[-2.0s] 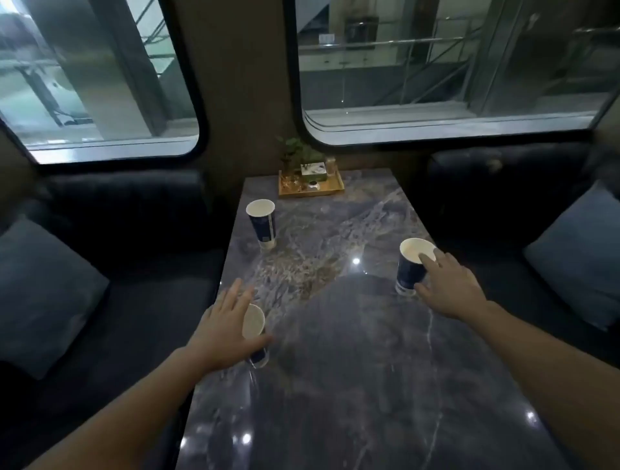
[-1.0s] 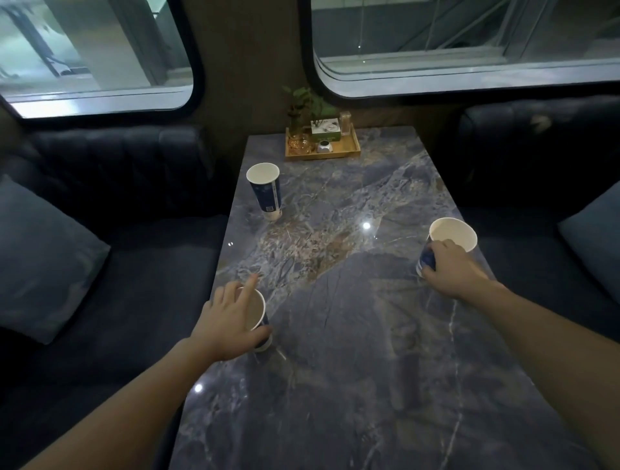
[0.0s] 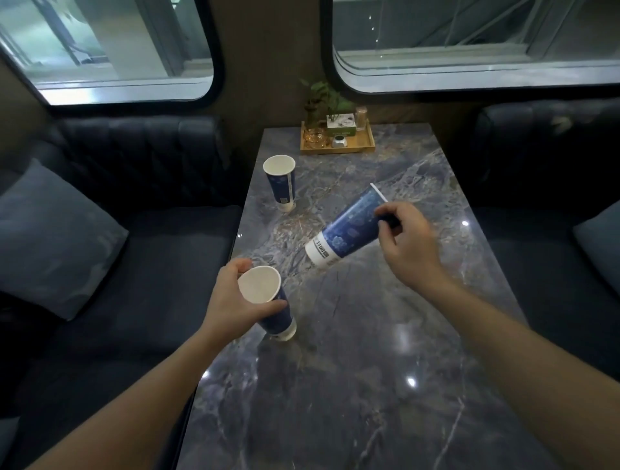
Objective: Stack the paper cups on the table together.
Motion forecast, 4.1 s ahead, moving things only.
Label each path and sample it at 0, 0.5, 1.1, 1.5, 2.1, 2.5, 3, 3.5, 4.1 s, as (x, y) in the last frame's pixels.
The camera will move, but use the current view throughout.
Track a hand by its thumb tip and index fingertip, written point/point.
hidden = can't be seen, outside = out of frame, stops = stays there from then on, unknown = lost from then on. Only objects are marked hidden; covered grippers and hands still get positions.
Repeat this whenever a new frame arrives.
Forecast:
blue paper cup: (351, 227) (306, 236) (296, 301) (261, 332) (204, 281) (221, 237) (279, 215) (298, 223) (309, 227)
blue paper cup: (270, 303) (283, 324) (278, 384) (266, 393) (211, 343) (224, 288) (277, 255) (296, 258) (307, 261)
left hand: (284, 304)/(256, 265) (296, 306)/(265, 263) (305, 358)/(275, 295) (287, 355)/(254, 283) (208, 297)/(204, 276) (222, 251)/(215, 239) (257, 192)/(257, 192) (271, 172)/(267, 167) (273, 177)/(277, 172)
right hand: (383, 222)/(377, 211) (348, 226)/(352, 210) (346, 259)/(329, 257) (311, 314)/(290, 322) (196, 329)/(208, 275) (193, 288)/(237, 236) (253, 249)/(291, 212) (276, 251)/(313, 218) (289, 258)/(325, 223)

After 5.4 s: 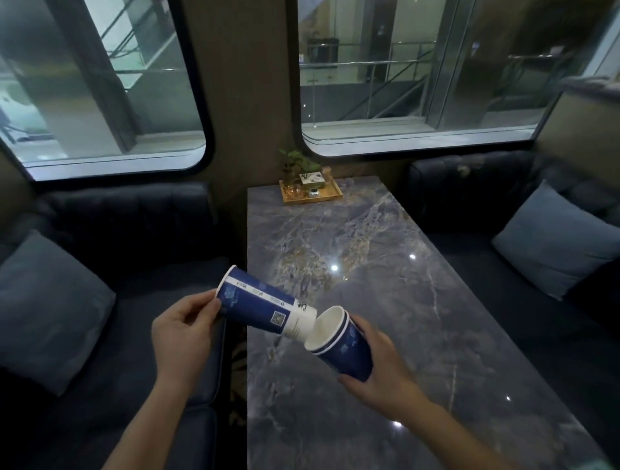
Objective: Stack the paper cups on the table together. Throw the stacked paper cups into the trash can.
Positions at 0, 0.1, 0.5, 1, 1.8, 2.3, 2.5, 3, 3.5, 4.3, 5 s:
blue paper cup: (329, 331) (332, 345) (326, 369) (311, 378) (310, 374) (346, 387) (371, 402) (405, 461) outside hidden outside
blue paper cup: (353, 354) (357, 368) (357, 389) (345, 402) (343, 397) (379, 413) (405, 429) outside outside hidden outside
blue paper cup: (263, 305) (259, 321) (265, 343) (290, 365) (302, 362) (333, 376) (355, 390) (383, 445) outside hidden outside
left hand: (217, 301)/(219, 291) (213, 325)/(215, 313) (210, 353)/(211, 342) (247, 374)/(251, 362) (288, 395)/(294, 389) (331, 408)/(335, 397) (358, 422)/(362, 413) outside outside unknown
right hand: (339, 374)/(344, 313) (345, 389)/(348, 326) (346, 412)/(343, 345) (336, 424)/(331, 352) (325, 426)/(325, 345) (363, 430)/(358, 360) (393, 450)/(383, 377) outside/(417, 431) outside unknown

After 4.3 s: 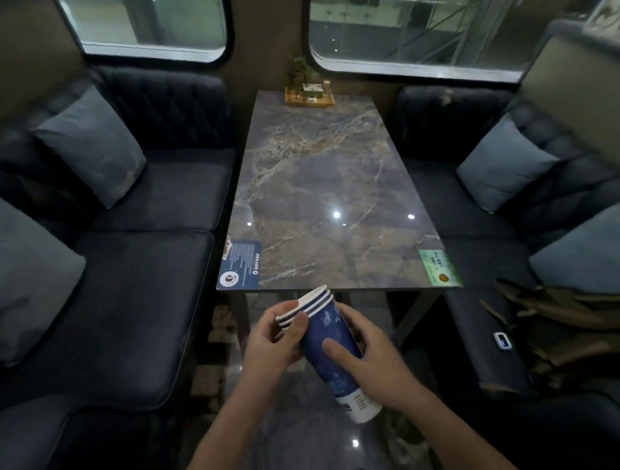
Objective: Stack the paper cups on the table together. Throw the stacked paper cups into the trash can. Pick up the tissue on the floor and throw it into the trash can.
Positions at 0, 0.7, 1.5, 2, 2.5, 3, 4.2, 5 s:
blue paper cup: (308, 308) (474, 336) (422, 366) (407, 383) hidden hidden hidden hidden
blue paper cup: (332, 355) (482, 377) (429, 400) (409, 407) (410, 404) (411, 410) (399, 406) (399, 406)
blue paper cup: (303, 302) (448, 332) (411, 367) (398, 381) (411, 402) (411, 408) (399, 405) (399, 405)
left hand: (305, 319)/(302, 307) (487, 345)/(478, 348) (422, 366)/(425, 366) (408, 386)/(413, 380) (417, 412)/(418, 412) (419, 418)/(414, 423) (384, 418)/(368, 387) (284, 405)/(269, 383)
right hand: (323, 341)/(327, 301) (546, 417)/(524, 405) (464, 422)/(457, 426) (424, 427)/(419, 425) (429, 415)/(420, 410) (418, 418)/(418, 411) (400, 417)/(403, 383) (317, 396)/(320, 371)

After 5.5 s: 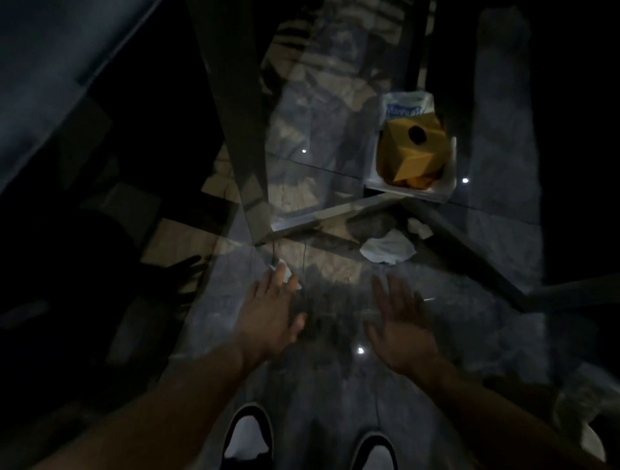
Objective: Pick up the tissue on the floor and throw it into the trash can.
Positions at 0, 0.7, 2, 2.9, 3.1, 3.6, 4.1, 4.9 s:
narrow white tissue: (288, 274) (288, 274) (295, 286) (318, 254) (315, 252) (319, 255) (323, 254) (337, 257)
large crumpled white tissue: (388, 248) (388, 248) (388, 248) (391, 255) (393, 256) (392, 257) (394, 254) (358, 254)
left hand: (306, 313)/(296, 269) (289, 283)/(292, 253) (295, 281)/(300, 272) (324, 258)/(317, 260) (321, 258)/(318, 255) (326, 259)/(327, 257) (329, 258)/(331, 257) (340, 258)/(354, 252)
right hand: (363, 318)/(374, 275) (399, 267)/(399, 230) (375, 280)/(376, 253) (396, 264)/(392, 250) (395, 259)/(393, 248) (396, 255)/(395, 257) (391, 260)/(391, 261) (360, 253)/(363, 250)

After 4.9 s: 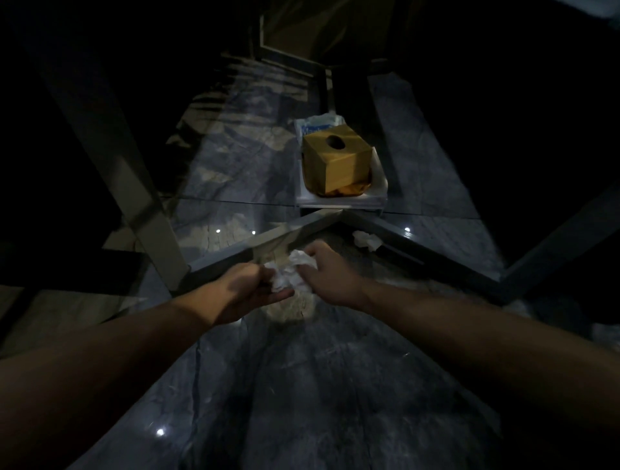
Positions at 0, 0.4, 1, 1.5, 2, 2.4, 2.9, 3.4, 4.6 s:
narrow white tissue: (275, 278) (274, 278) (274, 277) (274, 275) (285, 269) (293, 270) (292, 267) (291, 258) (329, 240)
large crumpled white tissue: (299, 267) (284, 272) (282, 263) (283, 272) (295, 266) (302, 263) (302, 261) (302, 252) (336, 235)
small crumpled white tissue: (367, 240) (367, 240) (367, 240) (367, 240) (367, 240) (367, 240) (363, 238) (354, 228) (395, 230)
left hand: (278, 276)/(294, 266) (282, 239)/(312, 262) (279, 254)/(293, 267) (278, 268)/(288, 267) (289, 261)/(297, 258) (296, 260)/(307, 257) (298, 257)/(306, 253) (302, 247)/(307, 244) (342, 217)/(348, 229)
right hand: (299, 261)/(304, 259) (273, 271)/(274, 264) (276, 276)/(267, 277) (325, 290)/(316, 281) (357, 269)/(356, 236) (349, 267)/(352, 239) (350, 262)/(356, 246) (356, 239)/(349, 232) (379, 224)/(376, 232)

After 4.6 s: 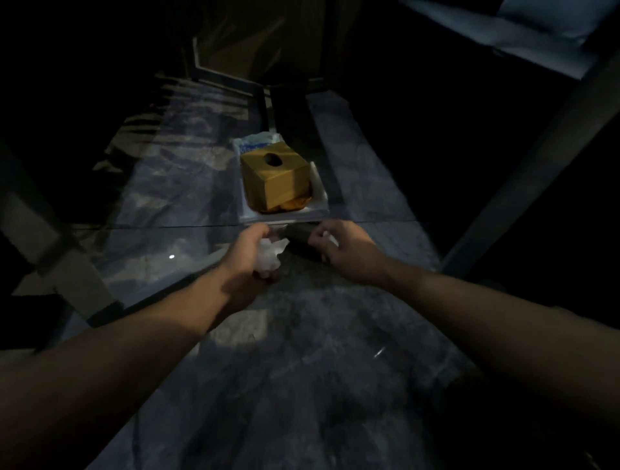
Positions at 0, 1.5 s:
narrow white tissue: (265, 258) (609, 407)
large crumpled white tissue: (273, 252) outside
small crumpled white tissue: (327, 241) outside
left hand: (276, 233)/(283, 244) outside
right hand: (313, 236)/(313, 245) outside/(618, 396)

